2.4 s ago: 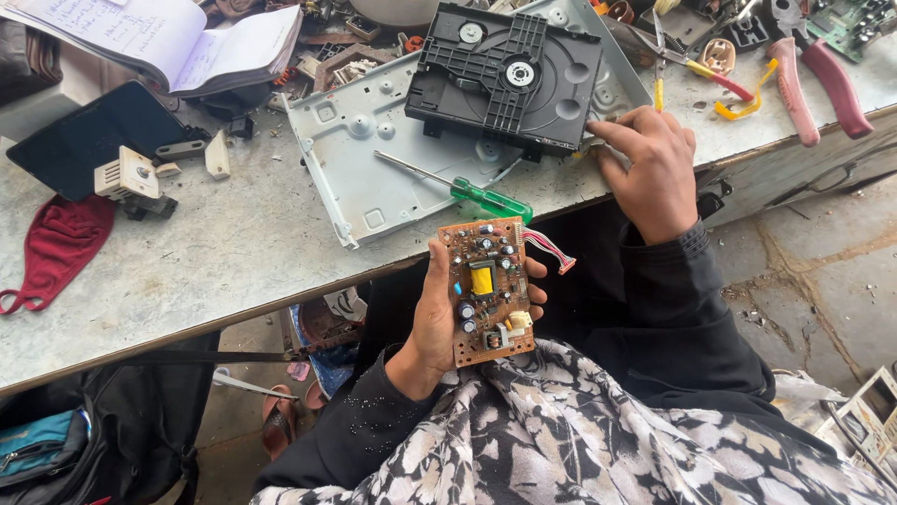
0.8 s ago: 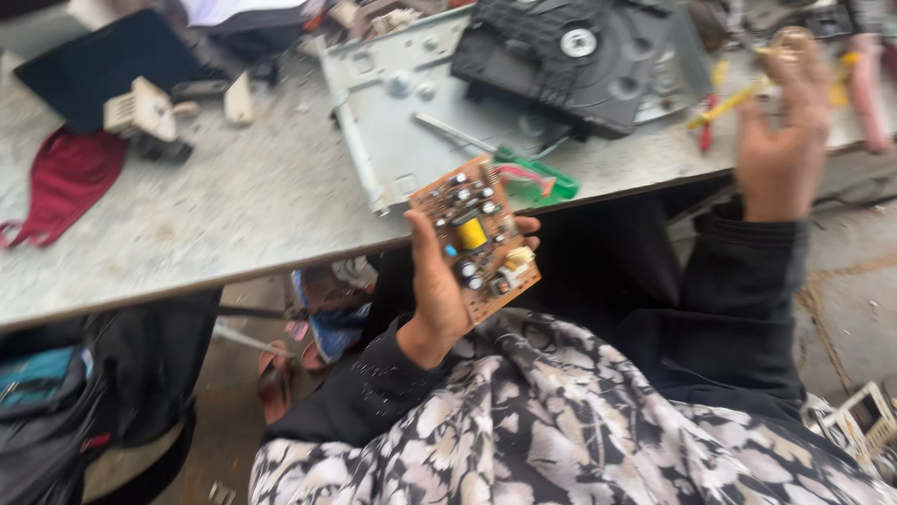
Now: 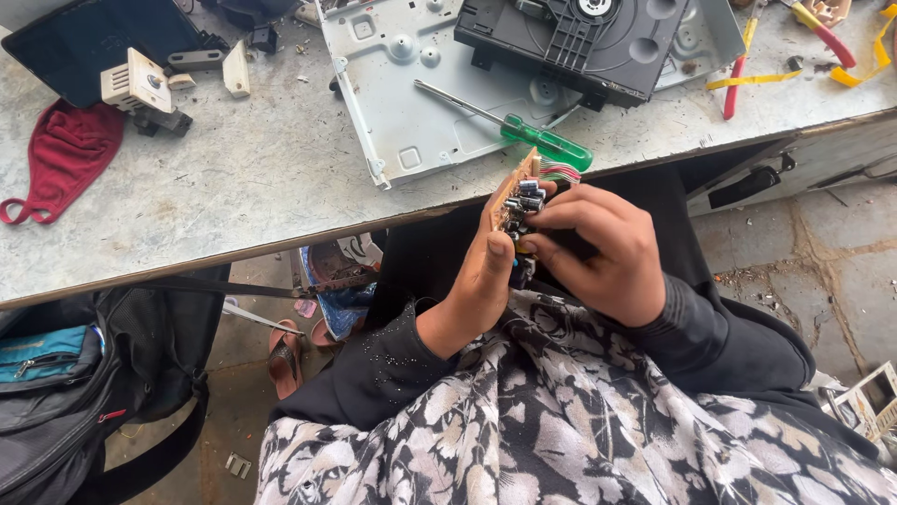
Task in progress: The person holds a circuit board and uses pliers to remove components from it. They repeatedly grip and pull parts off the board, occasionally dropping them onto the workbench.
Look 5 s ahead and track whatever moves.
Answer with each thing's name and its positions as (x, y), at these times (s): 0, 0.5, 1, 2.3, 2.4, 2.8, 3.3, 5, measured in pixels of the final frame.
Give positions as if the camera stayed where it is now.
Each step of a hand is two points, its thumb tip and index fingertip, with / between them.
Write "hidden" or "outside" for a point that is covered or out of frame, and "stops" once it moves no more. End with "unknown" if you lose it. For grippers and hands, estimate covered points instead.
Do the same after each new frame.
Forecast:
brown circuit board: (516, 217) (506, 228) (484, 222) (434, 207) (431, 207) (418, 207) (400, 214) hidden
long-nose pliers with yellow and red handles: (775, 17) (775, 17) outside (721, 97) (677, 117) (556, 281) (507, 275) hidden
left hand: (486, 239)/(528, 175) (454, 213)/(531, 177) (412, 171)/(517, 158) (359, 208)/(458, 147) (351, 204)/(455, 144) (325, 210)/(437, 145) (345, 286)/(421, 154) unknown
right hand: (525, 242)/(535, 214) (637, 145)/(647, 125) (796, 25)/outside (828, 210)/(719, 58) (799, 203)/(668, 97) (589, 337)/(547, 273) (549, 329)/(494, 253) unknown

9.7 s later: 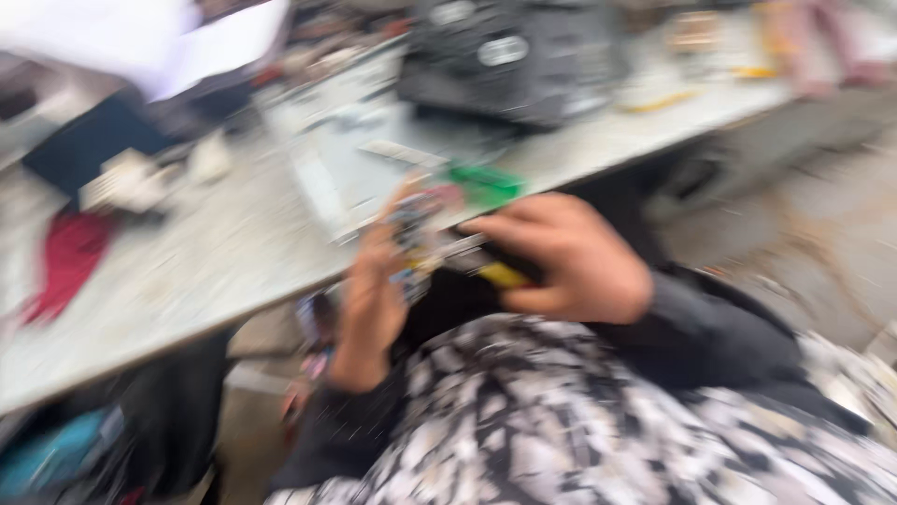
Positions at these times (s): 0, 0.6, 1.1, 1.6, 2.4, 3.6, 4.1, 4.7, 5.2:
brown circuit board: (413, 236) (411, 247) (425, 234) (419, 237) (429, 239) (406, 237) (405, 240) (393, 237) (400, 224)
long-nose pliers with yellow and red handles: (476, 260) (475, 253) (499, 245) (491, 243) (500, 247) (492, 256) (495, 271) (481, 253) (485, 259)
left hand: (373, 245)/(401, 208) (378, 244)/(423, 195) (379, 239)/(425, 190) (365, 238)/(436, 191) (378, 242)/(446, 196) (368, 281)/(421, 185) (335, 245)/(420, 181) (321, 240)/(392, 175) (396, 276)/(384, 179)
right hand: (513, 287)/(472, 216) (521, 290)/(480, 223) (537, 281)/(497, 214) (522, 272)/(487, 214) (532, 271)/(504, 220) (518, 281)/(489, 223) (514, 302)/(477, 261) (508, 278)/(482, 219) (510, 290)/(484, 232)

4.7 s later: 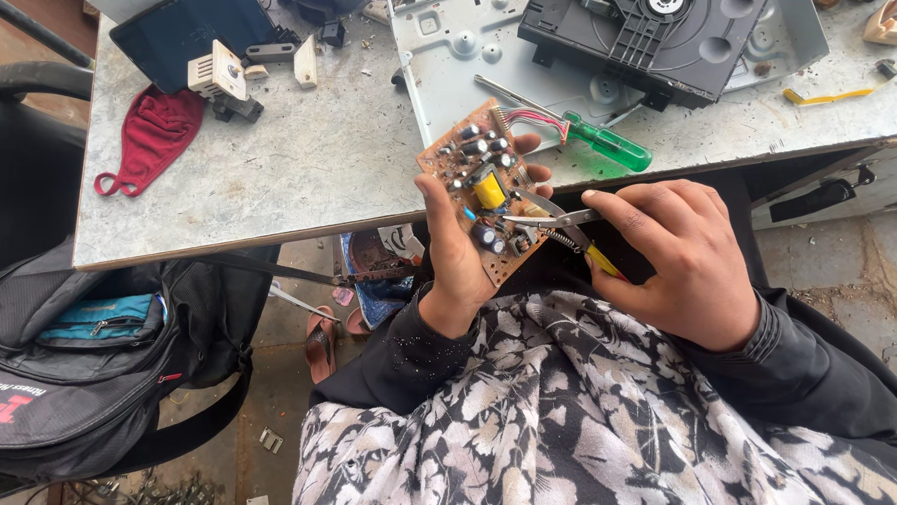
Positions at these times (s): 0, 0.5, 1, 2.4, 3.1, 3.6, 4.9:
brown circuit board: (485, 194) (503, 181) (499, 197) (503, 195) (516, 196) (496, 192) (511, 191)
long-nose pliers with yellow and red handles: (576, 231) (580, 240) (592, 252) (591, 271) (615, 284) (632, 289) (619, 269)
left hand: (412, 179)/(497, 126) (493, 236)/(491, 127) (461, 208)/(525, 137) (481, 253)/(482, 126) (520, 280)/(497, 133) (478, 262)/(471, 123) (492, 245)/(495, 127)
right hand: (597, 266)/(591, 194) (597, 279)/(587, 210) (602, 284)/(584, 228) (607, 303)/(583, 241) (602, 313)/(569, 254) (609, 321)/(581, 252) (618, 312)/(580, 266)

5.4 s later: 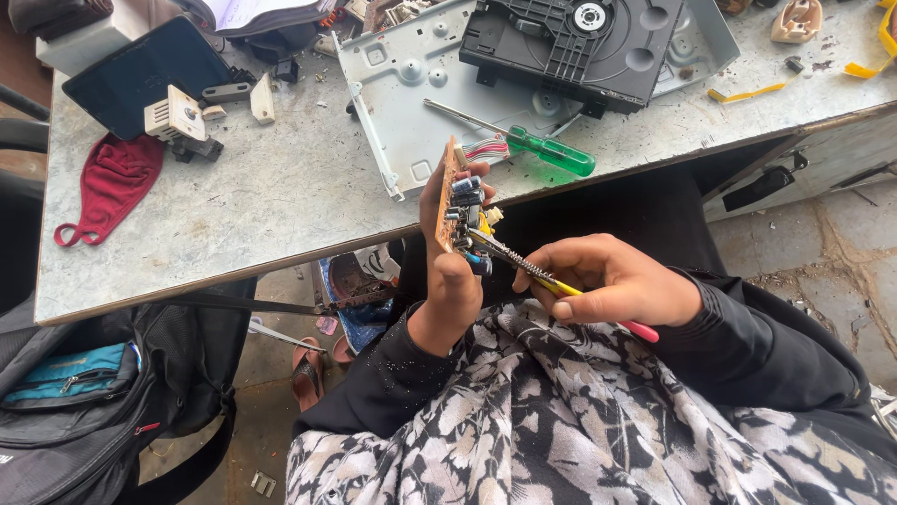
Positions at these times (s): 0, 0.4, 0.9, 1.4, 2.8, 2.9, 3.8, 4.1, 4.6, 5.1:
brown circuit board: (461, 210) (452, 214) (479, 227) (510, 227) (495, 227) (493, 225) (486, 222) (483, 225) (472, 221) (449, 216)
long-nose pliers with yellow and red handles: (544, 278) (669, 153) outside outside outside outside outside outside outside (760, 25)
left hand: (437, 272)/(450, 159) (385, 227)/(460, 147) (419, 228)/(495, 159) (489, 273)/(495, 171) (538, 294)/(458, 171) (537, 294)/(459, 170) (421, 200)/(498, 148) (435, 199)/(512, 157) (420, 221)/(495, 162) (398, 254)/(464, 151)
right hand: (560, 317)/(520, 288) (650, 178)/(669, 106) (746, 14)/outside (530, 264)/(543, 231) (535, 268)/(529, 248) (532, 269)/(532, 245) (747, 76)/(768, 35) (750, 57)/outside (800, 33)/outside (767, 115)/(746, 67)

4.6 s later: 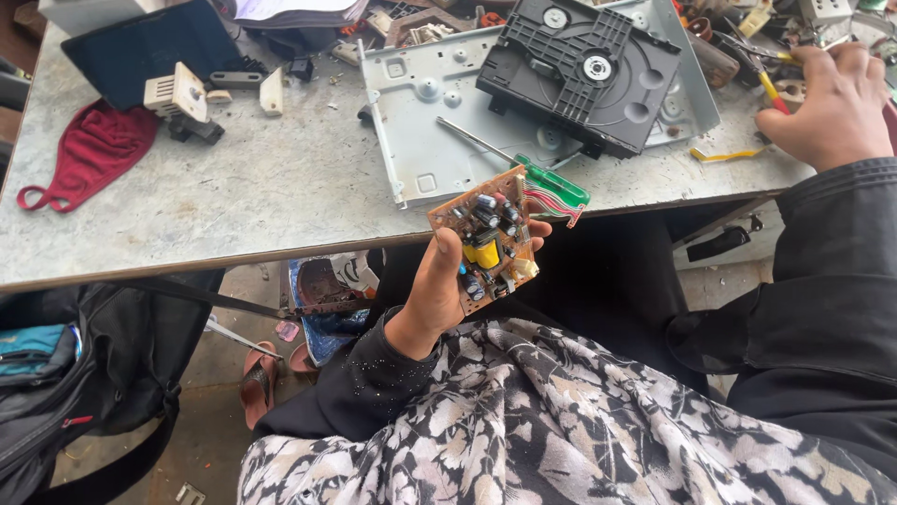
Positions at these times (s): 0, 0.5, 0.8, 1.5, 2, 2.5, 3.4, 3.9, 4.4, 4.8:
brown circuit board: (486, 243) (468, 234) (456, 233) (470, 259) (490, 252) (485, 236) (496, 226) outside (529, 136) (460, 218)
long-nose pliers with yellow and red handles: (768, 66) (770, 105) (539, 299) (542, 305) (549, 310) (535, 295) (587, 280) outside (700, 208) (553, 235)
left hand: (441, 236)/(512, 191) (421, 264)/(485, 176) (410, 289)/(469, 175) (469, 346)/(494, 201) (475, 327)/(511, 203) (442, 258)/(501, 195) (433, 191)/(511, 157) outside (454, 70)/(563, 69) (376, 172)/(469, 140)
right hand: (773, 118)/(808, 62) (752, 183)/(735, 139) (580, 355)/(524, 298) (579, 354)/(517, 316) (562, 353)/(512, 312) (533, 328)/(519, 283) (575, 310)/(556, 261) (802, 150)/(716, 113) (607, 245)/(638, 169) (544, 260)/(539, 217)

